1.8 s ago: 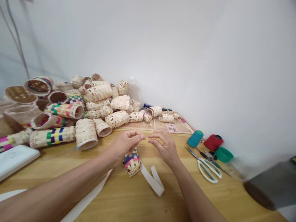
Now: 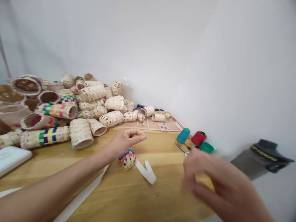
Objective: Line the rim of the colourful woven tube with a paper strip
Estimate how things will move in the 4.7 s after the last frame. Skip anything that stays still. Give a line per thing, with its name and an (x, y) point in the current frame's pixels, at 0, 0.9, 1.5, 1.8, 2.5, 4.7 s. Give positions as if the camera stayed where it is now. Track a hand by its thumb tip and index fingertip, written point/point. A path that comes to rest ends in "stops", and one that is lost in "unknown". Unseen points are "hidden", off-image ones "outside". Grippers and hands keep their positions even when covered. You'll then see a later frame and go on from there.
colourful woven tube: (128, 158) (128, 158) (128, 158) (128, 158) (124, 153) (121, 153)
sewing needle with thin thread: hidden hidden (136, 127) (122, 132) hidden hidden
left hand: (146, 138)/(144, 141) (150, 134)/(146, 139) (135, 132)/(132, 137) (121, 129)/(119, 134) (118, 136)/(117, 142) (107, 137)/(103, 140)
right hand: (176, 162)/(183, 173) (153, 138)/(154, 143) (140, 124)/(135, 124) (125, 134)/(128, 140) (124, 141)/(125, 147) (146, 133)/(145, 123)

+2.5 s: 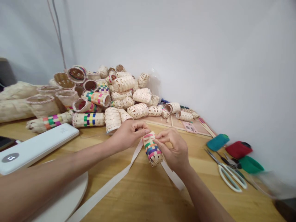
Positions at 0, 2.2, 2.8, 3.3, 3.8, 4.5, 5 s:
plain straw woven tube: (113, 120) (113, 120) (116, 127) (103, 130) (102, 151) (116, 81) (118, 78)
left hand: (151, 131)/(148, 136) (139, 129)/(134, 132) (130, 121)/(131, 127) (116, 124)/(116, 124) (128, 117)/(127, 119) (116, 95)/(112, 75) (114, 54)/(103, 41)
right hand: (157, 138)/(159, 145) (183, 134)/(180, 121) (145, 130)/(145, 134) (147, 130)/(144, 129) (188, 120)/(187, 113) (199, 127)/(200, 122) (195, 130)/(193, 124)

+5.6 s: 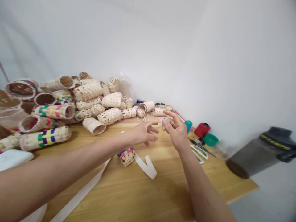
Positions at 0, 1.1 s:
left hand: (158, 138)/(159, 123) (131, 121)/(128, 125)

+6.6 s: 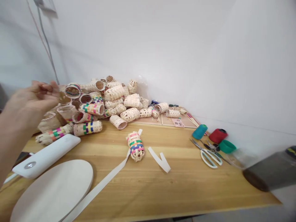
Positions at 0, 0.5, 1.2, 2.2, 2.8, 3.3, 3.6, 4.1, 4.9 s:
colourful woven tube: (136, 146) (136, 146) (136, 146) (137, 146) (149, 144) (145, 148) (145, 150) (144, 146) (142, 150)
short white paper strip: (161, 162) (161, 162) (161, 162) (161, 162) (161, 164) (166, 156) (166, 150) (152, 149) (143, 147)

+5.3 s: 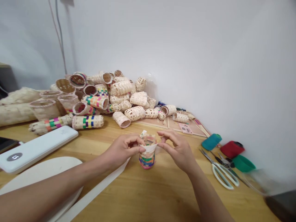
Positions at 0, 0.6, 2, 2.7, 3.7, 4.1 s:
colourful woven tube: (148, 153) (150, 158) (149, 160) (147, 152) (137, 139) (140, 144)
short white paper strip: (150, 149) (153, 154) (152, 151) (150, 146) (151, 136) (153, 135)
left hand: (146, 149)/(144, 150) (147, 154)/(146, 156) (146, 145)/(144, 147) (153, 162)/(150, 137) (144, 143)/(137, 123) (146, 144)/(141, 125)
right hand: (159, 143)/(157, 133) (161, 145)/(158, 140) (161, 149)/(160, 154) (157, 147)/(154, 146) (163, 146)/(163, 149) (167, 142)/(168, 148)

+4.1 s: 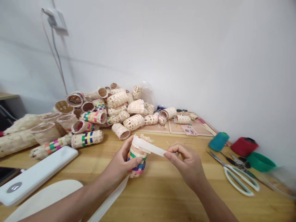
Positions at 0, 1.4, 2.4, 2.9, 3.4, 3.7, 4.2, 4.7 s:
colourful woven tube: (138, 157) (144, 185) (138, 208) (145, 172) (148, 162) (146, 167) (145, 173) (149, 171)
short white paper strip: (149, 146) (144, 185) (139, 217) (160, 153) (151, 164) (149, 175) (150, 176) (154, 177)
left hand: (144, 157)/(138, 136) (133, 197)/(155, 165) unknown
right hand: (165, 152)/(168, 158) (162, 162)/(160, 164) (164, 190)/(154, 169) (170, 161)/(170, 166) (159, 164)/(159, 168) (153, 176)/(155, 178) (150, 182)/(153, 174) (148, 189)/(156, 178)

